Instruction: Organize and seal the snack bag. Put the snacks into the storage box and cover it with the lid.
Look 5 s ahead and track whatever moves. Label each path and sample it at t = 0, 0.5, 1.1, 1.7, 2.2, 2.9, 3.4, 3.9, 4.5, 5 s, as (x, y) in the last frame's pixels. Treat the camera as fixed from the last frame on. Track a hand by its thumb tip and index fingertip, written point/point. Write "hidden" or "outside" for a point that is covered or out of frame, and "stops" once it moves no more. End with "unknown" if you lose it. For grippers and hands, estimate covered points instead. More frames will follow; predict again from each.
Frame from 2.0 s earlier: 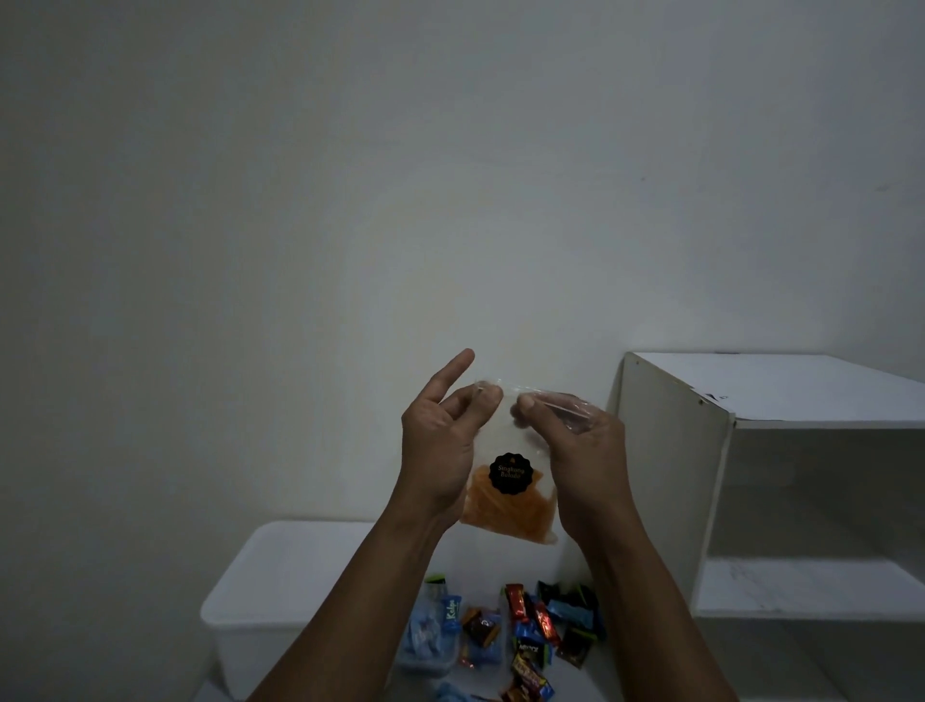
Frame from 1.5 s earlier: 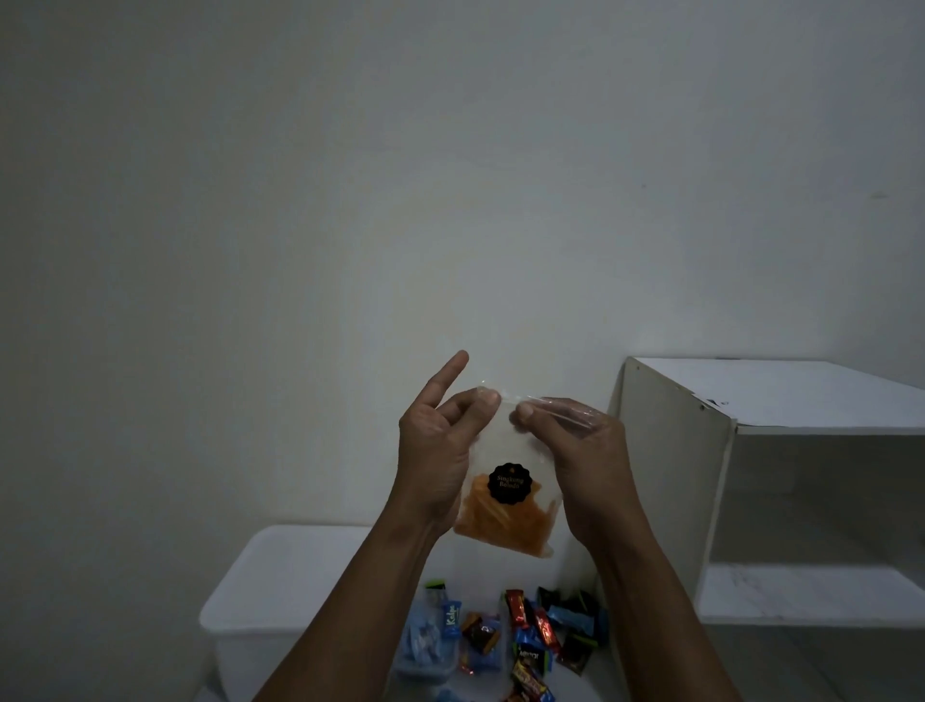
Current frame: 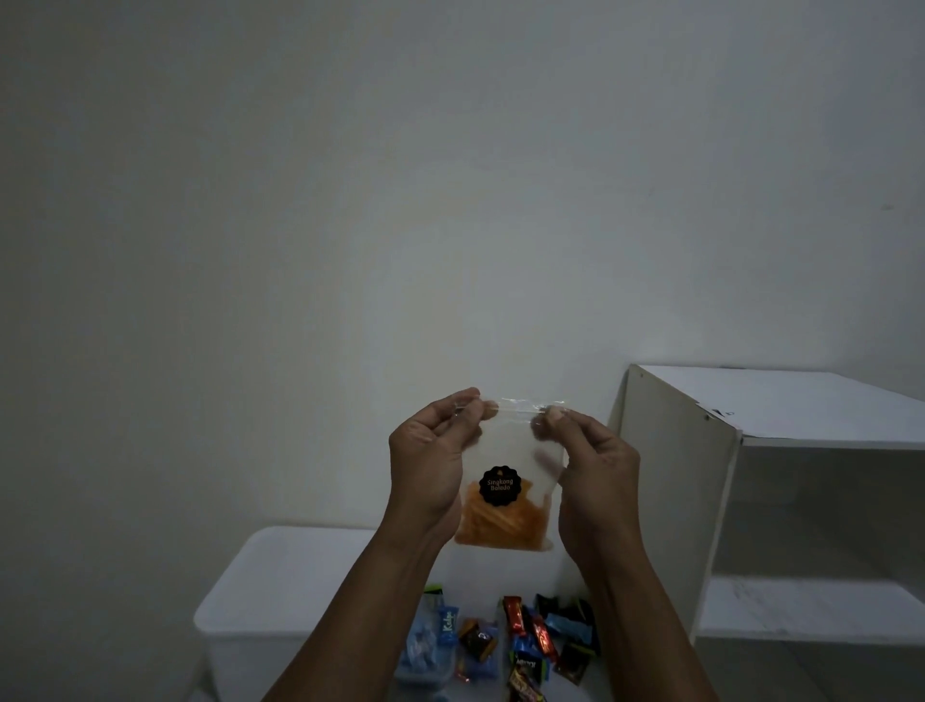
clear bag of orange snacks: (504, 481) (535, 561) outside outside outside stops
white plastic box lid: (285, 582) (285, 582) (285, 582) (285, 582) (285, 582) (314, 582) (316, 584) (312, 583) (311, 568) (305, 568)
left hand: (479, 408)/(481, 396) (498, 486)/(508, 489) outside outside outside/(368, 677) (248, 639)/(193, 608) (235, 637)/(201, 615) (219, 624)/(199, 583) (220, 607)/(212, 567) (204, 622)/(199, 584)
right hand: (550, 414)/(537, 415) (540, 570)/(533, 565) outside outside outside (250, 623)/(267, 594) (241, 620)/(256, 596) (243, 626)/(259, 582) (322, 612)/(371, 583) (302, 616)/(372, 561)

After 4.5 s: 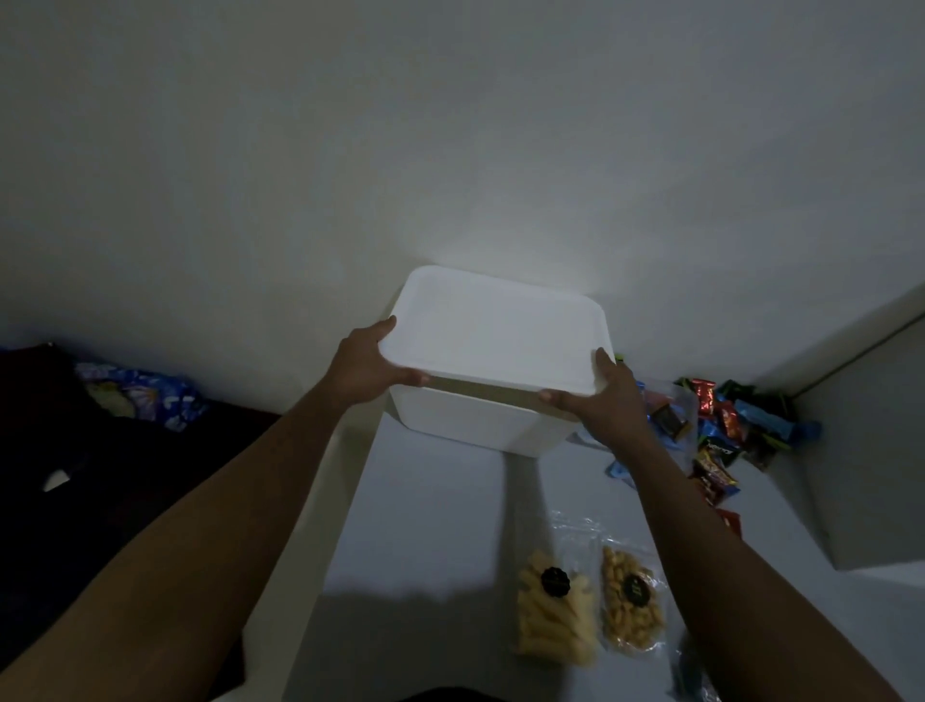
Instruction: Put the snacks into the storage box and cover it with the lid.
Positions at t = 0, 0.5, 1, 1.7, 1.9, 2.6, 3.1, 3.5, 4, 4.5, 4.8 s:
white plastic box lid: (496, 330) (497, 334) (492, 328) (403, 517) (392, 541) (401, 571) (385, 571) stops
clear bag of pale yellow sticks: (556, 596) (556, 596) (556, 596) (556, 596) (556, 596) (556, 596) (556, 596) (556, 596) (556, 596) (556, 596) (571, 629)
left hand: (433, 382)/(393, 321) (421, 398)/(387, 339) (417, 401)/(373, 328) (340, 627)/(294, 523) (323, 629)/(281, 548) (358, 660)/(348, 600) (505, 588)/(485, 532) (601, 534)/(581, 483) (636, 499)/(609, 460) (657, 508)/(628, 480) (630, 578)/(580, 541)
right hand: (544, 399)/(590, 368) (535, 409)/(605, 351) (526, 417)/(600, 357) (424, 669)/(502, 571) (400, 687)/(480, 587) outside/(472, 655) (540, 587)/(553, 562) (645, 531)/(656, 514) (696, 513)/(688, 508) (681, 526)/(678, 523) (655, 604)/(651, 552)

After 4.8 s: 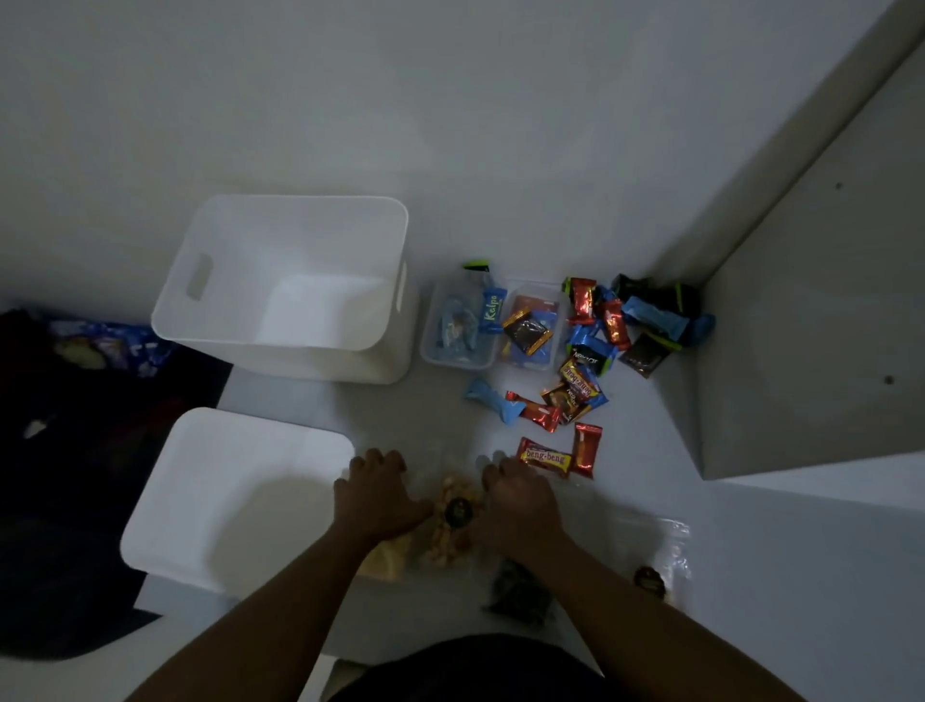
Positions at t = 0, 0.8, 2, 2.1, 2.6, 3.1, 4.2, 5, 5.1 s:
clear bag of orange snacks: (653, 572) (653, 572) hidden hidden hidden hidden (640, 591) (608, 509) (600, 474)
clear bag of pale yellow sticks: (387, 547) (404, 477) (320, 273) (337, 274) (396, 274) (395, 278) (378, 277) stops
clear bag of nuts: (455, 518) (456, 458) (342, 267) (353, 271) (385, 267) (392, 296) stops
clear bag of dark snacks: (520, 591) (520, 591) (520, 591) (520, 591) (520, 591) (520, 591) (549, 564) (508, 526) (495, 498)
left hand: (435, 502)/(404, 467) (392, 462)/(409, 406) (295, 234)/(289, 235) (318, 248)/(301, 244) (378, 311)/(377, 271) (367, 303)/(366, 240) (589, 611)/(551, 549) (512, 533)/(516, 469) (494, 501)/(492, 440)
right hand: (459, 525)/(486, 472) (466, 450)/(474, 451) (337, 243)/(343, 264) (347, 256)/(352, 272) (391, 236)/(391, 230) (407, 263)/(408, 253) (626, 621)/(664, 559) (602, 548)/(637, 498) (587, 502)/(619, 461)

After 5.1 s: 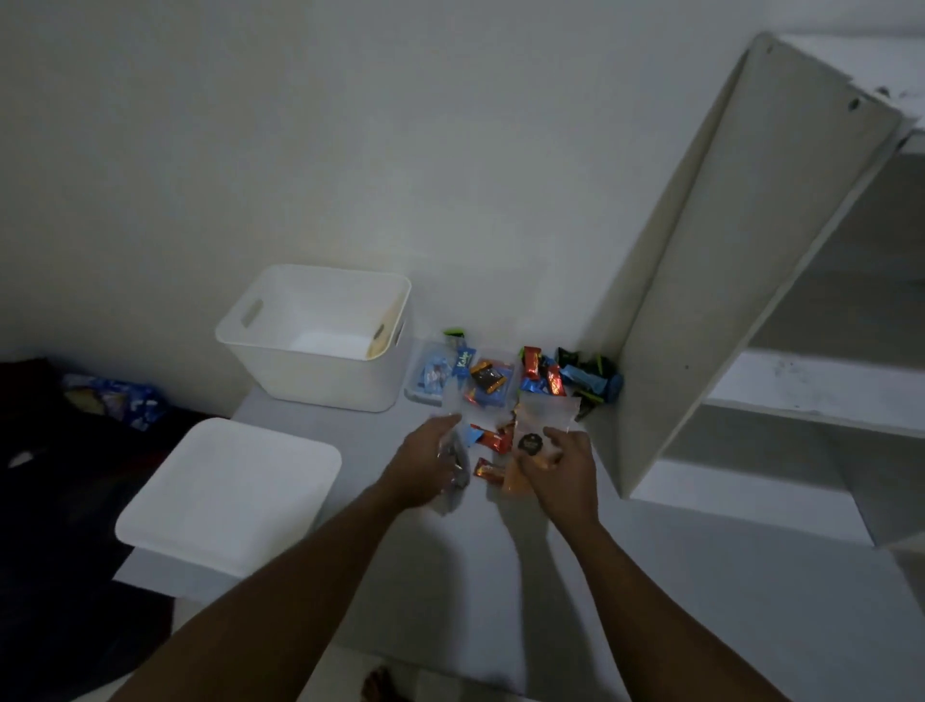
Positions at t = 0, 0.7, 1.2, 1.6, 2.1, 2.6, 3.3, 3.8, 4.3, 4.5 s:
clear bag of orange snacks: (532, 452) (382, 275) (339, 326) (354, 353) (381, 344) stops
clear bag of dark snacks: (454, 468) (329, 289) (325, 328) (340, 355) (366, 368) (363, 360) stops
left hand: (452, 457)/(454, 415) (313, 266)/(299, 244) (308, 288)/(303, 301) (336, 329)/(332, 333) (356, 356)/(371, 338) (373, 327)/(377, 317) (452, 373)/(435, 363) (451, 388)/(431, 365) (448, 396)/(428, 371) (444, 396)/(423, 372)
right hand: (518, 454)/(543, 433) (386, 265)/(420, 216) (343, 302)/(348, 301) (350, 330)/(369, 323) (382, 331)/(393, 321) (393, 324)/(407, 329) (497, 391)/(499, 406) (492, 387)/(513, 393) (489, 389)/(512, 397) (490, 389)/(512, 386)

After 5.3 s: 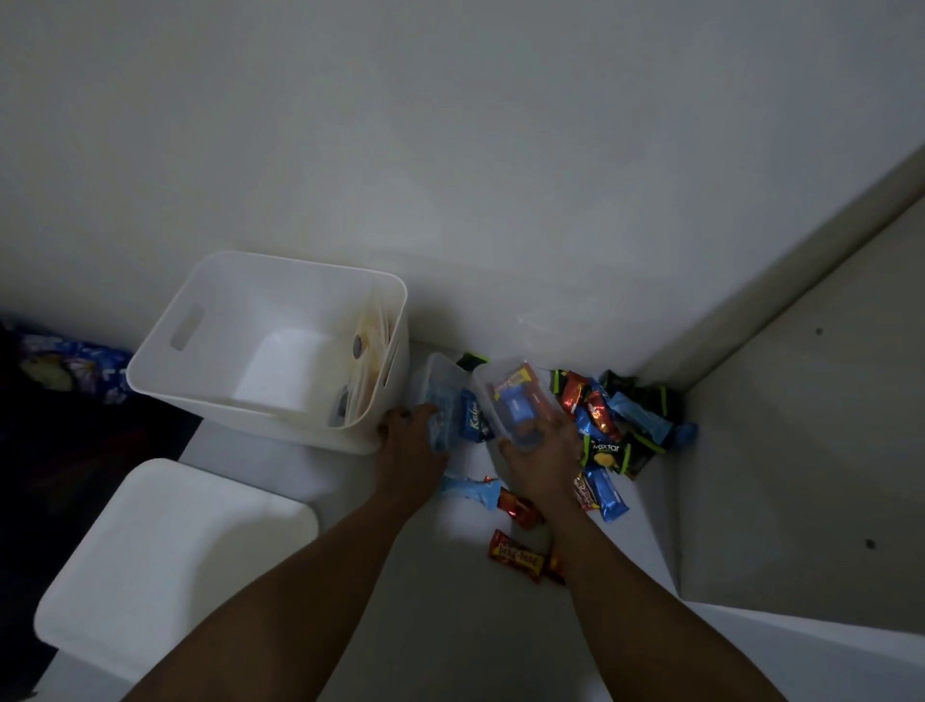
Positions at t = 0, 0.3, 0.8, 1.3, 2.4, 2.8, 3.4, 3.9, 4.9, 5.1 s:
clear tub of light blue candies: (441, 401) (434, 393) (452, 413) (388, 525) (302, 624) (308, 629) (216, 365) (258, 360) (265, 380) (266, 375)
clear tub of red and blue snacks: (516, 400) (513, 400) (540, 400) (515, 503) (343, 604) (340, 609) (228, 343) (257, 337) (263, 367) (261, 363)
left hand: (445, 450)/(432, 409) (432, 458)/(435, 409) (458, 453)/(434, 416) (384, 589)/(374, 535) (276, 641)/(294, 592) (288, 690)/(307, 589) (140, 440)/(96, 315) (202, 373)/(217, 288) (249, 374)/(263, 342) (242, 367)/(256, 341)
right hand: (493, 442)/(517, 428) (487, 446)/(542, 409) (502, 440)/(566, 417) (454, 556)/(530, 541) (315, 671)/(359, 645) (309, 682)/(313, 662) (129, 453)/(252, 347) (213, 380)/(285, 301) (256, 379)/(296, 324) (265, 372)/(300, 327)

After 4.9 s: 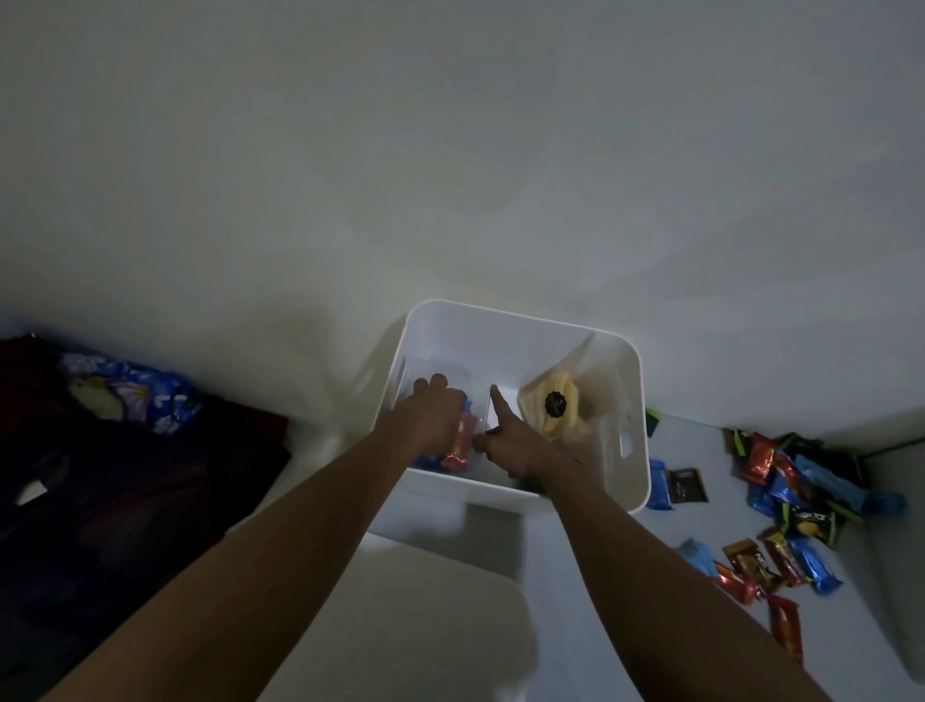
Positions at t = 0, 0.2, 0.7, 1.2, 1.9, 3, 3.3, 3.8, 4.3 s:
blue Kalpa wafer packet: (658, 485) (658, 485) (658, 485) (658, 485) (674, 467) hidden hidden hidden hidden
dark brown and gold snack packet: (687, 485) (687, 485) (687, 485) (687, 485) (709, 475) hidden hidden (722, 466) (768, 390)
light blue candy packet: (697, 556) (697, 556) (697, 556) (697, 556) (749, 541) (731, 484) (730, 483) (729, 477) (789, 424)
red and yellow candy bar: hidden hidden hidden hidden (795, 575) (747, 514) (746, 514) (772, 556) (772, 556)
bunch of assorted wrapped candies: (781, 521) (781, 521) (781, 521) (781, 521) (776, 507) (752, 483) (754, 483) (774, 485) (842, 429)
left hand: (461, 437)/(462, 398) (459, 430)/(462, 399) (604, 475)/(593, 422) (750, 657)/(723, 539) (784, 589)/(764, 487) (727, 494)/(756, 451) (732, 500)/(740, 462) (742, 493)/(733, 468) (820, 438)/(801, 445)
right hand: (470, 442)/(498, 380) (482, 436)/(504, 384) (653, 468)/(651, 431) (777, 642)/(812, 614) (790, 577)/(824, 503) (780, 509)/(782, 491) (782, 505)/(780, 490) (803, 515)/(812, 494) (864, 446)/(877, 429)

